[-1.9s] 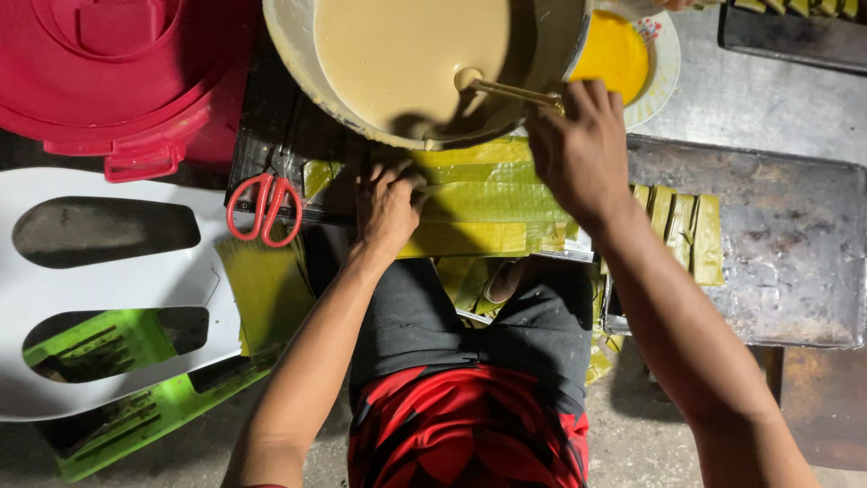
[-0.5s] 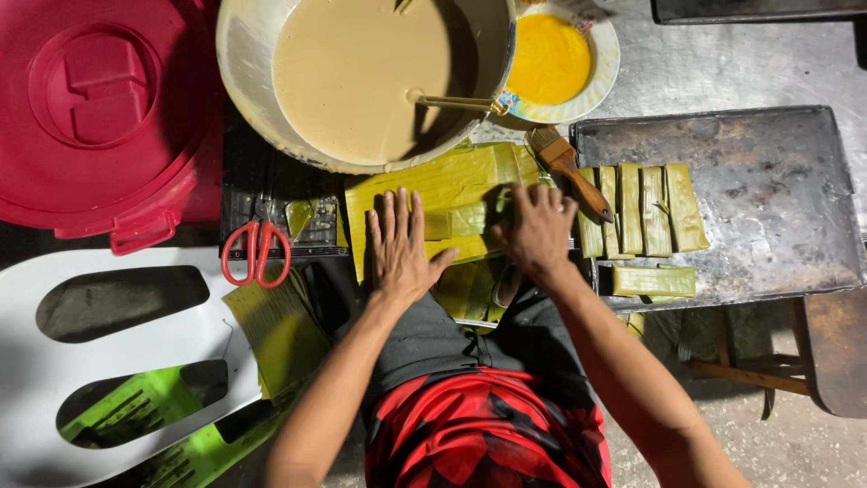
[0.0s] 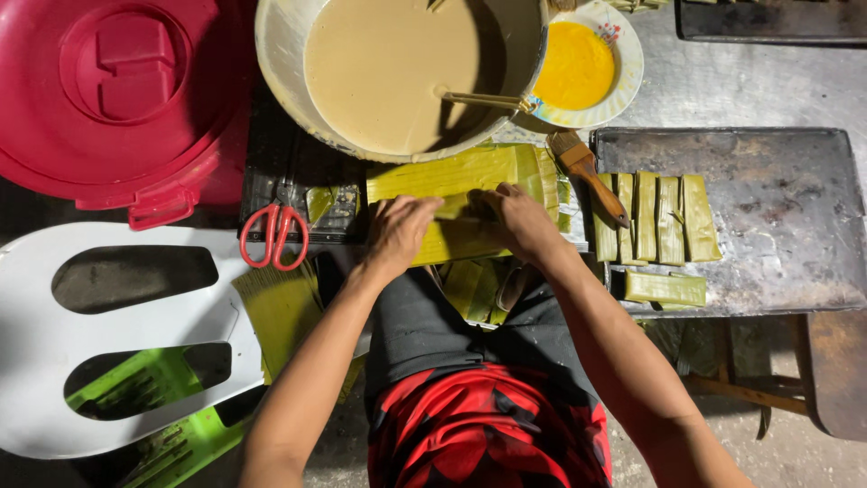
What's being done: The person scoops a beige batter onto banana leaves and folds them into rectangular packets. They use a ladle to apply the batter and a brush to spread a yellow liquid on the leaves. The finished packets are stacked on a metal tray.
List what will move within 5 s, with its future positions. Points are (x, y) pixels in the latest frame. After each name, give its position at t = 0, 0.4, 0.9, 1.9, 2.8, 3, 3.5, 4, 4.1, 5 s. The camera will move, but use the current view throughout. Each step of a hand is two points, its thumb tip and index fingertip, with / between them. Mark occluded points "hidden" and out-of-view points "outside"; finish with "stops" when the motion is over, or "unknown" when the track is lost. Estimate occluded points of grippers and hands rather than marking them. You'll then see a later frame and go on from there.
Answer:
small beige ladle: (485, 99) (485, 99) (485, 99) (485, 99) (485, 99) (485, 99) (485, 99) (488, 13) outside (471, 206)
wooden-handled brush: (587, 174) (587, 174) (587, 174) (487, 217) (600, 132) (602, 128) (593, 139) stops
banana leaf wrapper: (458, 207) (529, 243) (714, 220) (703, 224) stops
banana leaf wrapper: (447, 176) (447, 176) (447, 176) (426, 182) (412, 182) (400, 181) (380, 165) (357, 155) (367, 154) (381, 193)
left hand: (429, 218)/(438, 202) (471, 214)/(478, 207) (398, 267)/(400, 251) (397, 247)/(399, 234) (391, 233)/(389, 232) (389, 236)/(391, 230) (397, 234)/(397, 227) (389, 237)/(389, 230) (388, 238)/(393, 228) (388, 246)/(389, 239)
right hand: (481, 232)/(479, 193) (540, 233)/(539, 228) (711, 204)/(733, 207) (524, 233)/(520, 226) (543, 142)/(556, 141) (602, 166)/(600, 159) (636, 242)/(655, 237) (559, 19)/(531, 8) (575, 11)/(548, 3) (524, 224)/(504, 204)

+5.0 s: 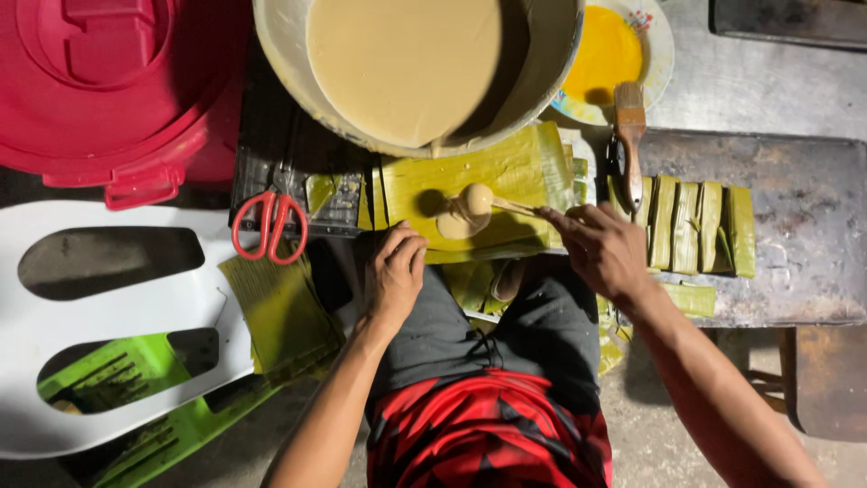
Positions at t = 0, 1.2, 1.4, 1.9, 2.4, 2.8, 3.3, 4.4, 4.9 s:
small beige ladle: (512, 206) (516, 88) stops
banana leaf wrapper: (467, 197) (480, 212) (481, 201) (471, 210) (462, 231) (485, 233) (497, 228) outside outside
left hand: (421, 244)/(421, 238) (428, 224)/(426, 220) (426, 211)/(425, 194) (427, 221)/(428, 213) (417, 219)/(406, 200) (460, 229)/(421, 195) (447, 239)/(443, 214) outside outside
right hand: (562, 225)/(544, 204) (545, 215)/(545, 210) (537, 196)/(537, 178) (516, 222)/(506, 200) (495, 262)/(514, 217) (522, 241)/(536, 206) (552, 234)/(559, 224) outside outside

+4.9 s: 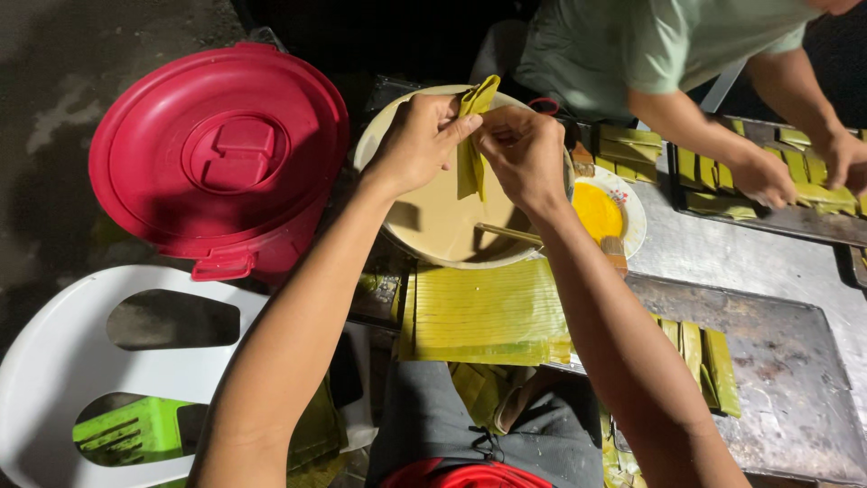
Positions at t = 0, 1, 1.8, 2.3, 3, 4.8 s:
small beige ladle: (508, 233) (508, 233) (508, 233) (499, 236) (537, 243) hidden
banana leaf wrapper: (473, 136) (482, 160) (485, 170) (479, 144) (468, 140) (470, 174)
left hand: (479, 121)/(477, 132) (455, 133)/(464, 71) (475, 152)/(482, 111) (477, 110)/(468, 101) (465, 100)/(448, 90) (453, 129)/(441, 137)
right hand: (477, 132)/(479, 125) (511, 132)/(514, 130) (526, 130)/(529, 129) (520, 221)/(520, 224) (559, 252)/(551, 242) (545, 208)/(548, 207)

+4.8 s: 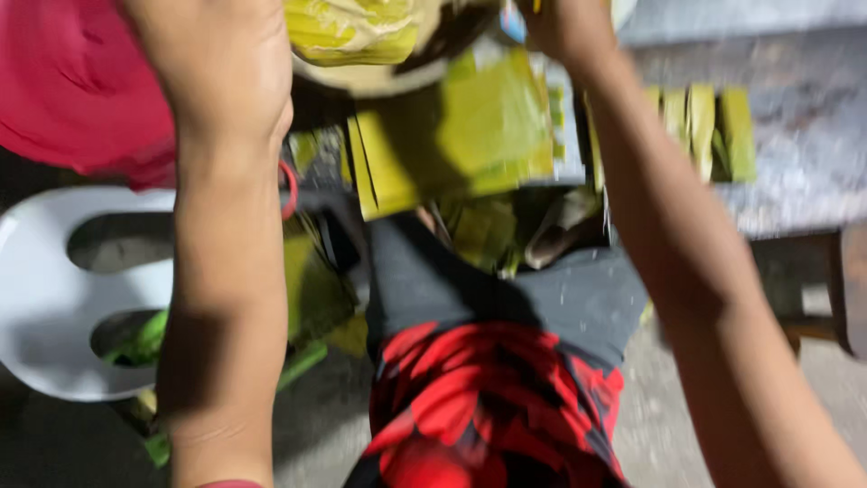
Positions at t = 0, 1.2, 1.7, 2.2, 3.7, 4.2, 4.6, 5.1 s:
small beige ladle: hidden (470, 74) (470, 74) (470, 74) (470, 74) (470, 74) (473, 84) outside
wooden-handled brush: hidden (588, 96) (596, 108) (607, 98) (461, 208) (557, 126) stops
banana leaf sheet: (454, 133) (461, 161) (540, 296) hidden hidden hidden hidden hidden
banana leaf wrapper: hidden hidden (441, 190) (448, 184) (435, 176) (460, 186) (450, 192) (445, 181)
left hand: outside (416, 212)/(419, 202) (488, 284)/(488, 278) (432, 230)/(429, 220) (405, 240)/(407, 226) (423, 238)/(424, 231) (418, 233)/(423, 226) (419, 228)/(417, 223)
right hand: (519, 63)/(523, 61) (577, 82)/(575, 63) (589, 157)/(605, 125) (615, 119)/(611, 105) (490, 232)/(481, 212) (547, 96)/(551, 84) (502, 96)/(509, 84) outside

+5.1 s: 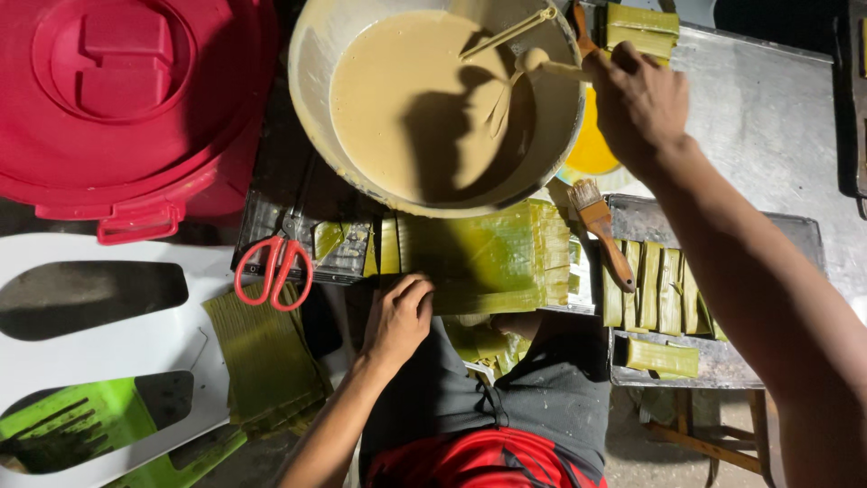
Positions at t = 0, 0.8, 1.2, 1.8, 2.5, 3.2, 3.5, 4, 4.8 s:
small beige ladle: (566, 70) (497, 274) (506, 251) (527, 161) stops
banana leaf wrapper: (471, 255) (459, 267) (473, 271) (474, 265) (474, 278) (492, 283) (499, 278) (517, 288) (546, 281)
left hand: (431, 296)/(430, 290) (423, 303)/(419, 296) (424, 311)/(423, 302) (436, 266)/(432, 223) (389, 233)/(387, 225) (424, 273)/(419, 261) (411, 257)/(406, 237) (459, 281)/(419, 240) (435, 260)/(438, 251)
right hand: (599, 73)/(593, 76) (543, 286)/(520, 268) (552, 274)/(539, 255) (496, 261)/(491, 237) (493, 258)/(495, 251) (498, 286)/(502, 250) (485, 296)/(501, 253) (504, 275)/(514, 248) (522, 290)/(522, 265)

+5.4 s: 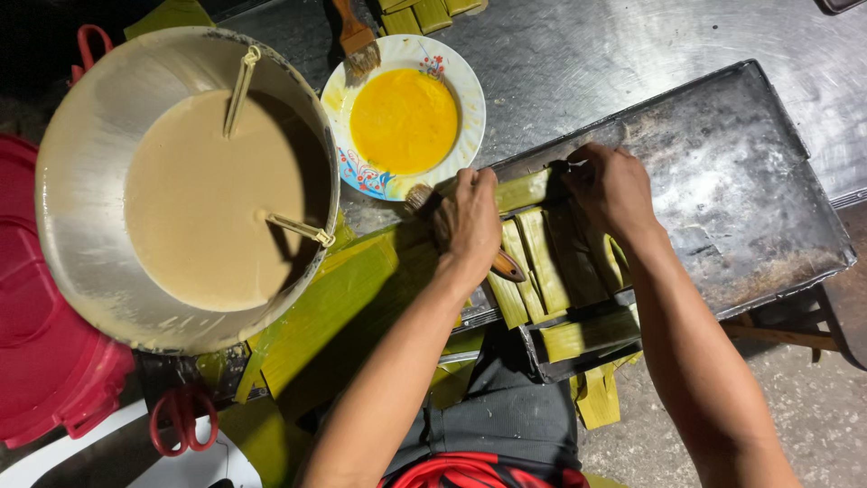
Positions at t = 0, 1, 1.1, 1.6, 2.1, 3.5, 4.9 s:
small beige ladle: (295, 226) (295, 226) (295, 226) (295, 226) (295, 226) (392, 284) (350, 233)
wooden-handled brush: (467, 237) (483, 187) (463, 167) (417, 332) (470, 233) (437, 216) (437, 216)
banana leaf wrapper: (528, 190) (450, 276) stops
banana leaf wrapper: (339, 319) (356, 315) (342, 320) (364, 325) (368, 352) (362, 323) (382, 305)
left hand: (481, 210)/(488, 190) (356, 346)/(339, 325) (363, 357)/(349, 341) (372, 379)/(358, 354) (359, 378)/(348, 364) (379, 378)/(373, 358) (368, 326)/(346, 301)
right hand: (567, 180)/(574, 163) (519, 184)/(514, 161) (503, 169)/(499, 152) (470, 332)/(455, 317) (502, 241)/(492, 217) (452, 271)/(429, 265) (429, 222)/(421, 217)

